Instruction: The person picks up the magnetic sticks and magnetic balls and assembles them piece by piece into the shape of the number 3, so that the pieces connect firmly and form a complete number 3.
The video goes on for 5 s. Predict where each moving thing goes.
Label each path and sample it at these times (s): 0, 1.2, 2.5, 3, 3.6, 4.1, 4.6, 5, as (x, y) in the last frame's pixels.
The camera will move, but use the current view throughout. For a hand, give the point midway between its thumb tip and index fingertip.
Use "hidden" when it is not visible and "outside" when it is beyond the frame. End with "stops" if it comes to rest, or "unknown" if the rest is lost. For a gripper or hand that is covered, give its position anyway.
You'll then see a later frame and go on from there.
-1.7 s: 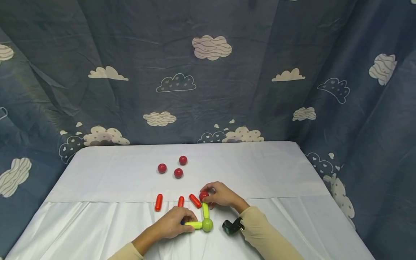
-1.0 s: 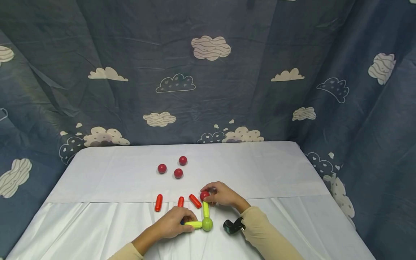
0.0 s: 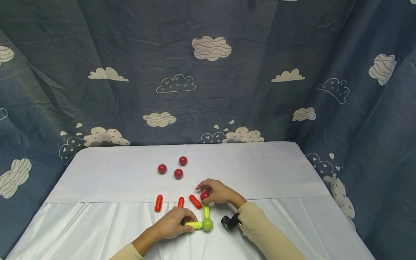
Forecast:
red magnetic stick: (196, 201) (195, 199) (204, 181) (204, 185) stops
right hand: (205, 196) (198, 197) (208, 177) (208, 181) (209, 181) (209, 177) (205, 164) (194, 159)

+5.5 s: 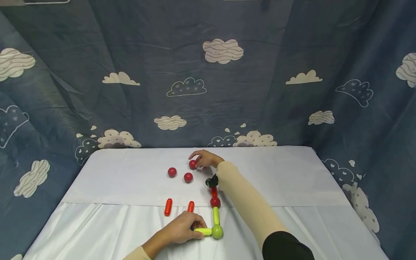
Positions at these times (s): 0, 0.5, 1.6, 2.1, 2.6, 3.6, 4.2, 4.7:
red magnetic ball: (193, 165) (193, 165) (205, 162) (210, 169) (215, 174) (213, 177) stops
right hand: (199, 163) (198, 166) (207, 161) (213, 167) (219, 172) (218, 175) stops

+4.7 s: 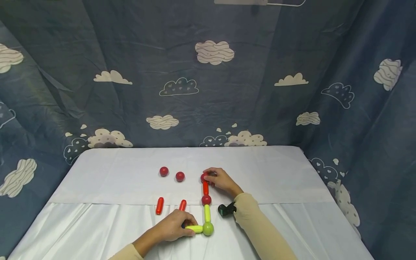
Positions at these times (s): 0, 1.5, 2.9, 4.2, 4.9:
red magnetic stick: (183, 206) (183, 206) (182, 206) (185, 208) (190, 190)
left hand: (203, 230) (203, 230) (193, 207) (191, 208) (197, 192)
right hand: (209, 175) (212, 186) stops

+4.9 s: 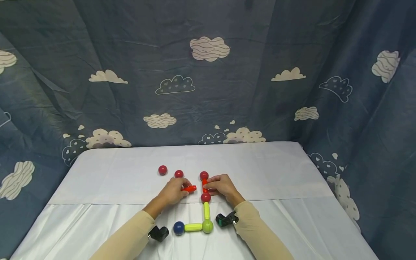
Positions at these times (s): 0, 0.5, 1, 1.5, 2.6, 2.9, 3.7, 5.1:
red magnetic stick: (189, 188) (189, 180) (191, 176) stops
left hand: (196, 190) (196, 181) (198, 177) (200, 177) (193, 169) (189, 168) (188, 170) (186, 175)

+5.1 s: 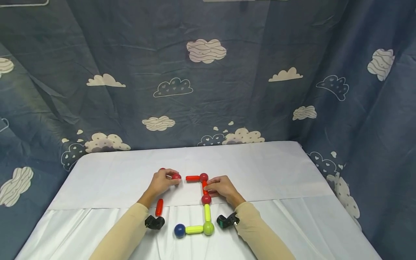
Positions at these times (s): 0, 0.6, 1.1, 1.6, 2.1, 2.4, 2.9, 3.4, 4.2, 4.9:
red magnetic stick: (159, 207) (159, 207) (159, 207) (159, 207) (159, 207) (159, 207) (159, 207) (159, 207) (172, 204) (183, 202)
left hand: (186, 177) (188, 178) (189, 178) (185, 181) (176, 194) (174, 198) (171, 203) (170, 205) (183, 203) (195, 201)

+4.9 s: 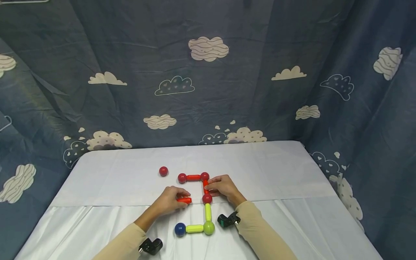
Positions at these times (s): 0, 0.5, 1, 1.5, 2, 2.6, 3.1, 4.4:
red magnetic stick: (184, 201) (189, 198) (193, 198) stops
left hand: (196, 200) (200, 199) (204, 199) (204, 200) (199, 199) (170, 176) (168, 169) (170, 171)

